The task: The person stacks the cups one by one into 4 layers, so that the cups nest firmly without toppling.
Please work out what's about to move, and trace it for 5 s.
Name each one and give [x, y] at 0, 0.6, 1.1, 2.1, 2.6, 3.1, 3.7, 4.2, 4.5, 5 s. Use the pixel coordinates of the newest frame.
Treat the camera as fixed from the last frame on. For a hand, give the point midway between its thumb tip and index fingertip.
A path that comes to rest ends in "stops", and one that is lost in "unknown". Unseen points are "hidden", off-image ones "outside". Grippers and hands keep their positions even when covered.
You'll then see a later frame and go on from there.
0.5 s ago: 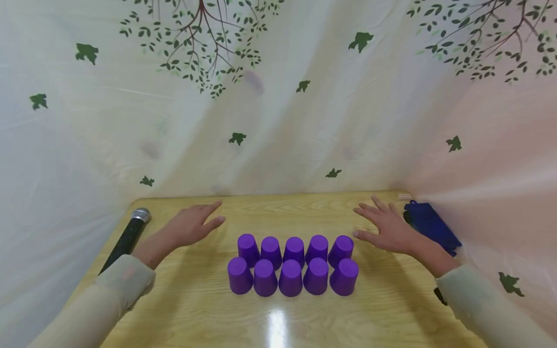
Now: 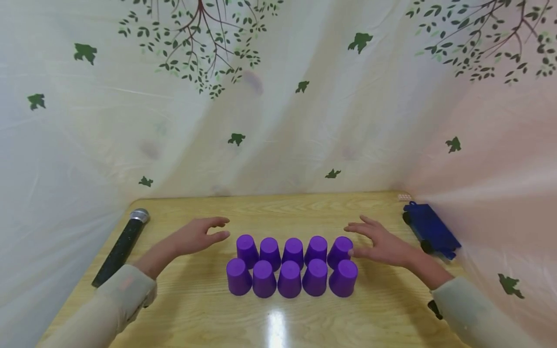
purple plastic cup: [340, 250] [340, 250] [340, 250] [338, 238] [320, 223] [303, 217] [294, 219] [291, 220] stops
left hand: [230, 226] [238, 233] [244, 237] [249, 242] stops
right hand: [348, 241] [345, 245] [342, 246] [340, 230] [321, 215] [303, 209] [294, 212] [291, 213] stops

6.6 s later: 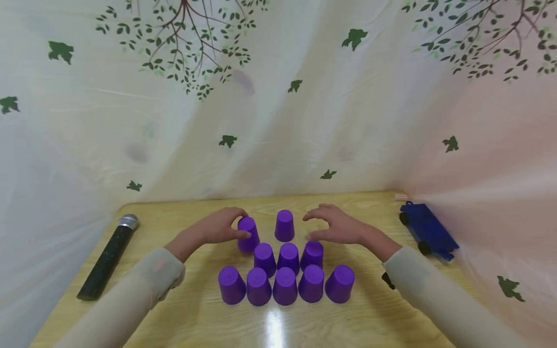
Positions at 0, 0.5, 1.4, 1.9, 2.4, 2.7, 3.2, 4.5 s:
purple plastic cup: [248, 235] [253, 231] [260, 226] [264, 226] stops
purple plastic cup: [312, 254] [312, 254] [312, 254] [312, 254] [312, 254] [312, 254] [313, 254] [312, 234]
left hand: [250, 228] [255, 224] [262, 220] [267, 220] [268, 220] [267, 217] [266, 219] [242, 234]
right hand: [306, 228] [315, 240] [314, 249] [315, 251] [313, 251] [314, 252] [315, 252] [313, 228]

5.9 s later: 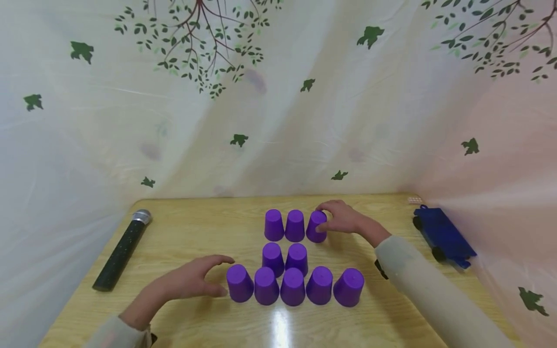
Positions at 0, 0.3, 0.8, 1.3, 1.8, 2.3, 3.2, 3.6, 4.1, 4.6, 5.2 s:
purple plastic cup: [240, 283] [240, 283] [240, 283] [240, 283] [241, 283] [240, 283] [238, 271] [241, 256] [245, 240] [247, 232] [250, 228]
left hand: [232, 275] [234, 277] [238, 279] [241, 281] [244, 281] [244, 281] [240, 266] [245, 251] [247, 236] [250, 229] [252, 224]
right hand: [317, 221] [316, 221] [317, 220] [316, 220] [318, 219] [317, 219] [317, 219] [321, 221] [330, 222] [335, 228] [328, 236]

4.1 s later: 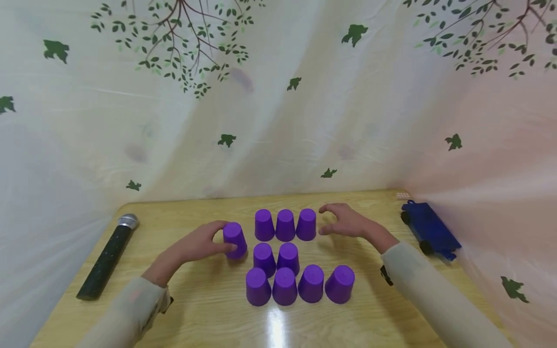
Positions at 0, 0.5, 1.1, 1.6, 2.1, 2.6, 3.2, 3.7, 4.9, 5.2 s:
purple plastic cup: [235, 242] [237, 233] [240, 229] [244, 228] [244, 227] stops
left hand: [237, 237] [239, 230] [242, 225] [246, 225] [246, 224] [243, 223] [242, 223] [242, 223] [257, 248] [264, 251]
right hand: [320, 221] [325, 227] [318, 235] [301, 246] [293, 248] [290, 250] [288, 253] [287, 253] [289, 252] [294, 246]

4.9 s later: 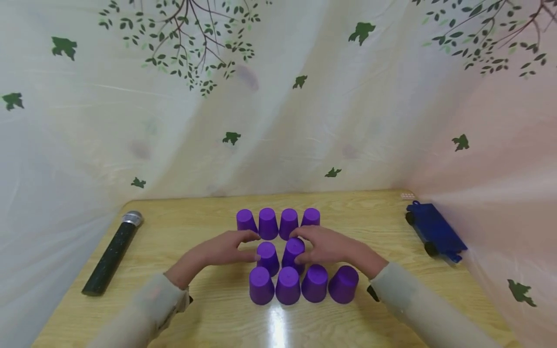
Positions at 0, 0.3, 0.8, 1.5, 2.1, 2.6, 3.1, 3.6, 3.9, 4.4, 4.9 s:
purple plastic cup: [293, 254] [298, 251] [304, 240] [307, 219] [306, 208] [307, 204] [307, 203] stops
left hand: [261, 247] [268, 249] [273, 254] [270, 253] unknown
right hand: [293, 251] [298, 245] [303, 235] [308, 211] [306, 204] [307, 199] [306, 198] [304, 197] stops

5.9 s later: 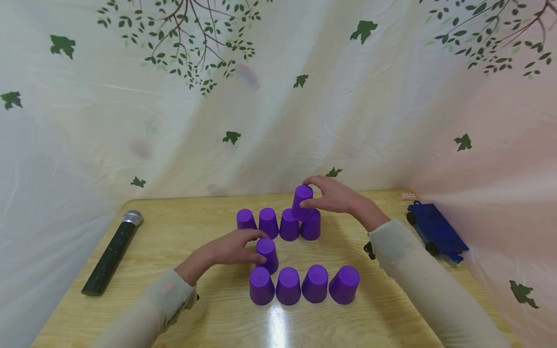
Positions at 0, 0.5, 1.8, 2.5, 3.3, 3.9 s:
purple plastic cup: [267, 254] [259, 248] [228, 196] [248, 199] [252, 203] [254, 202]
left hand: [269, 252] [260, 241] [226, 190] [248, 191] [253, 196] [255, 195]

